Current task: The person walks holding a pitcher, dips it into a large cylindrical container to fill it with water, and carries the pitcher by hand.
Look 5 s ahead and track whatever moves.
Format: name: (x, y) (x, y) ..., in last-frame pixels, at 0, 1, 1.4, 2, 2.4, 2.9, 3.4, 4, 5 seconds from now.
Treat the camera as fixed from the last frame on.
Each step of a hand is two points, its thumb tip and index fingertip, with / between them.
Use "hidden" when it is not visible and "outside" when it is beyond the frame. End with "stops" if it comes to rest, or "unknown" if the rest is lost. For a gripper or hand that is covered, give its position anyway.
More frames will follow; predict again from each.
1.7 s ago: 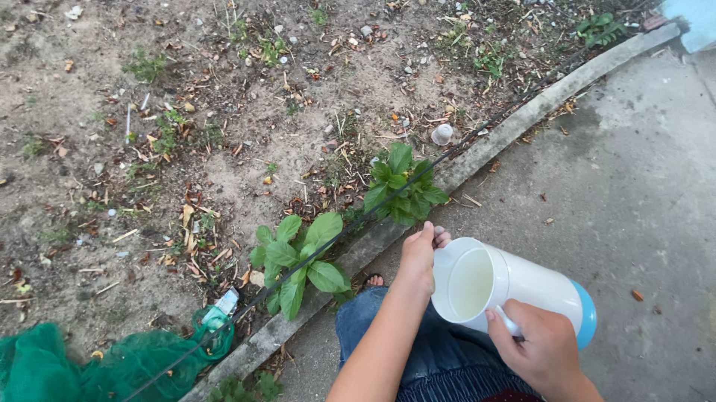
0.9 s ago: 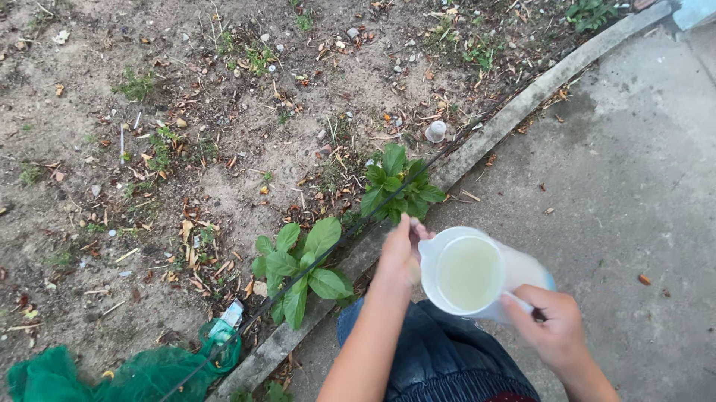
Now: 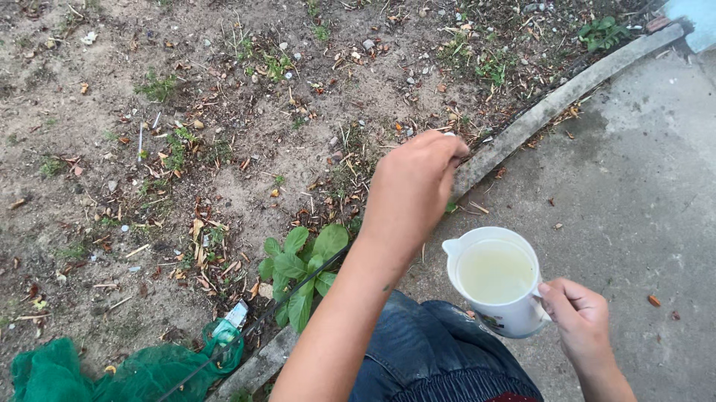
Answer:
white pitcher with blue base: (498, 283) (493, 304) (497, 292) (476, 290) (482, 279) (494, 276) (494, 272) (491, 261) (488, 253)
long black wire: (342, 252) (398, 240) (402, 248) (418, 250) (420, 256) (419, 258) (419, 256) (415, 253) (417, 250)
left hand: (455, 160)/(463, 150) (405, 226)/(394, 236) (409, 243)/(399, 253) (420, 252)/(412, 269) (418, 257)/(420, 273) (419, 258)/(419, 273) (418, 255)/(419, 269) (416, 253)/(415, 267) (417, 251)/(414, 262)
right hand: (544, 289)/(544, 305) (539, 316)/(541, 335) (540, 309)/(533, 320) (490, 301)/(498, 310) (495, 293)/(497, 299) (492, 287)/(500, 291) (489, 284)/(496, 286) (486, 272)/(493, 274) (473, 269)/(479, 272)

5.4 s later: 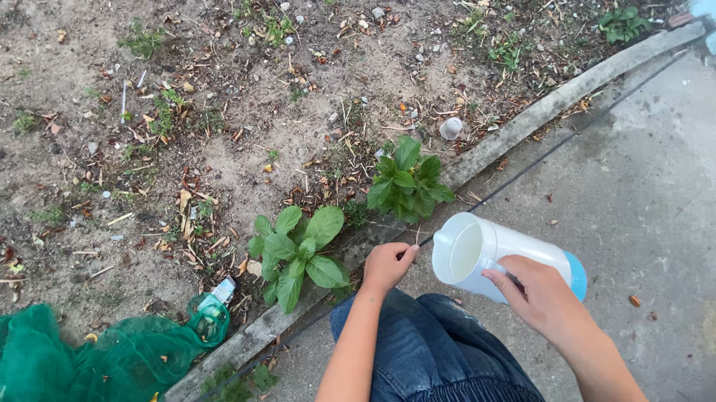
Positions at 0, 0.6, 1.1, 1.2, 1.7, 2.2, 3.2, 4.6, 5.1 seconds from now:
white pitcher with blue base: (506, 262) (520, 257) (535, 250) (537, 251) (536, 245) (481, 272) (541, 277) (624, 280) (647, 284)
long black wire: (415, 248) (419, 252) (420, 255) (420, 254) (418, 251) (413, 248) (453, 180) stops
left hand: (416, 247)/(410, 259) (418, 251)/(412, 262) (418, 254)/(412, 265) (418, 253)/(412, 264) (416, 251)/(408, 262) (411, 248)/(406, 256) (383, 215)/(367, 189) (483, 283)/(494, 271) (493, 284)/(507, 275)
right hand: (488, 275)/(492, 275) (505, 272)/(508, 268) (529, 260)/(531, 257) (538, 255)/(540, 251) (532, 261)/(535, 258) (479, 294)/(484, 293) (576, 279)/(574, 291) (610, 304)/(633, 301) (622, 304)/(655, 312)

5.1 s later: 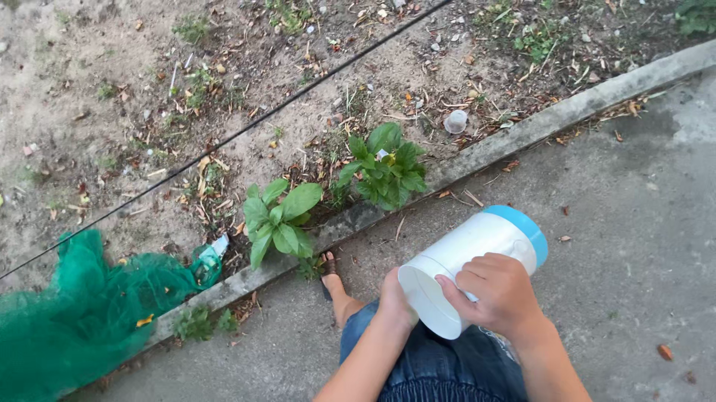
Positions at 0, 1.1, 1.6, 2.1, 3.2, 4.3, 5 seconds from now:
white pitcher with blue base: (472, 266) (497, 255) (501, 234) (431, 260) (529, 301) (471, 273) (424, 237)
left hand: (405, 267)/(424, 262) (313, 147)/(314, 179) (366, 205)/(357, 191) (375, 245)/(391, 239) (439, 243)/(453, 250) (422, 203)/(421, 165) (399, 236)/(376, 232)
right hand: (441, 282)/(471, 296) (566, 232)/(553, 247) (524, 244)/(518, 244) (434, 293)/(442, 291) (415, 307)/(440, 312) (464, 246)/(459, 254) (434, 250)/(437, 275)

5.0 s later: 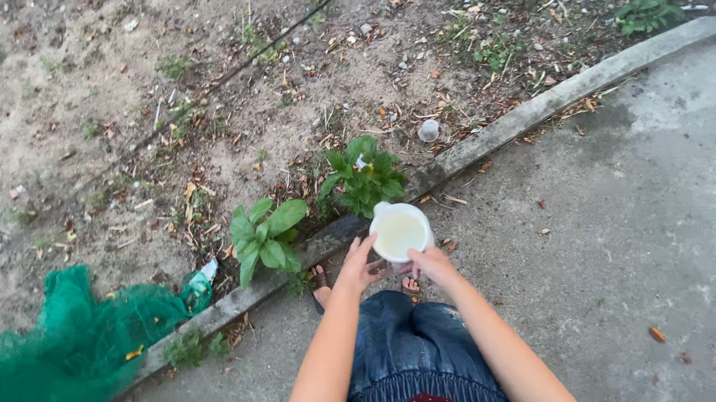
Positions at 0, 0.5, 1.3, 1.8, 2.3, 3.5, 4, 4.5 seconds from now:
white pitcher with blue base: (402, 236) (406, 266) (445, 287) (416, 304) (313, 301) (384, 312) (358, 371) (351, 363)
left hand: (376, 234)/(356, 235) (374, 290)/(367, 286) (362, 300)/(351, 284) (327, 347)/(317, 342) (308, 354)/(272, 356) (347, 398)/(321, 387) outside outside
right hand: (413, 247)/(417, 271) (427, 291)/(431, 287) (442, 307)/(438, 316) (414, 312)/(409, 311) (333, 314)/(335, 318) (403, 317)/(418, 327) (381, 355)/(373, 339) (376, 352)/(374, 336)

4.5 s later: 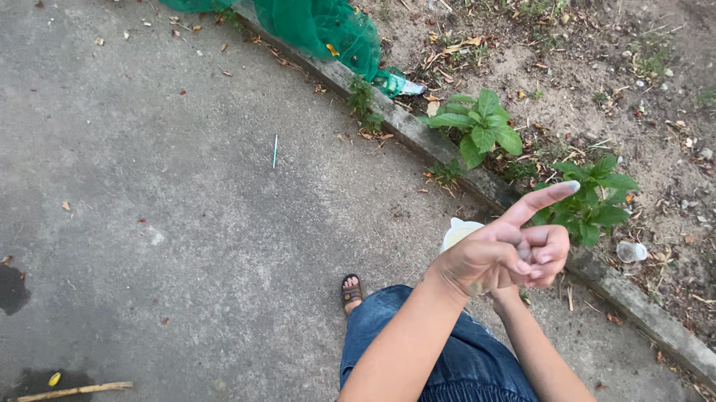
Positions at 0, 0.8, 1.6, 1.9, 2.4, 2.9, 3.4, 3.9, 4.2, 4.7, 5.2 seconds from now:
left hand: (526, 274)/(564, 196) (513, 257)/(550, 208) (500, 270)/(517, 235) (499, 273)/(514, 241) (500, 262)/(509, 247) (505, 267)/(515, 238) (505, 258)/(508, 238) (503, 252)/(508, 231) (499, 253)/(505, 232) (496, 255)/(500, 235) (501, 259)/(500, 237)
right hand: (497, 255)/(493, 249) (493, 244)/(490, 242) (489, 252)/(487, 253) (489, 253)/(489, 255) (491, 251)/(486, 249) (483, 258)/(485, 259) (483, 251)/(484, 256) (482, 248)/(482, 249) (485, 246)/(482, 250) (484, 248)/(483, 254) (481, 254)/(481, 258)

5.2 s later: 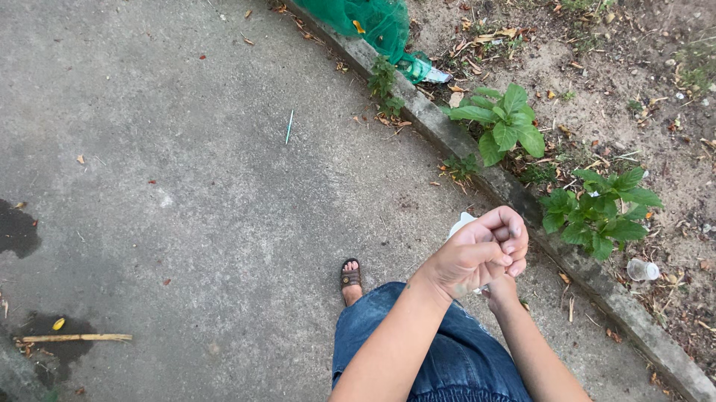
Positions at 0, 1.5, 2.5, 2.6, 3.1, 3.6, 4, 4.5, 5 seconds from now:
white pitcher with blue base: (462, 228) (469, 252) (403, 225) (393, 224) (368, 212) (329, 169) (277, 100) (215, 102) (268, 131)
left hand: (506, 262)/(509, 239) (436, 224)/(434, 217) (437, 217)/(450, 225) (429, 216)/(436, 224) (419, 240)/(408, 209) (372, 168)/(372, 164) (306, 108)/(308, 100) (259, 92)/(254, 109) (259, 107)/(274, 123)
right hand: (485, 254)/(484, 259) (481, 264)/(480, 274) (453, 217)/(440, 226) (440, 209)/(423, 217) (427, 214)/(398, 196) (367, 137)/(345, 146) (276, 85)/(270, 95) (231, 93)/(237, 104) (279, 124)/(282, 125)

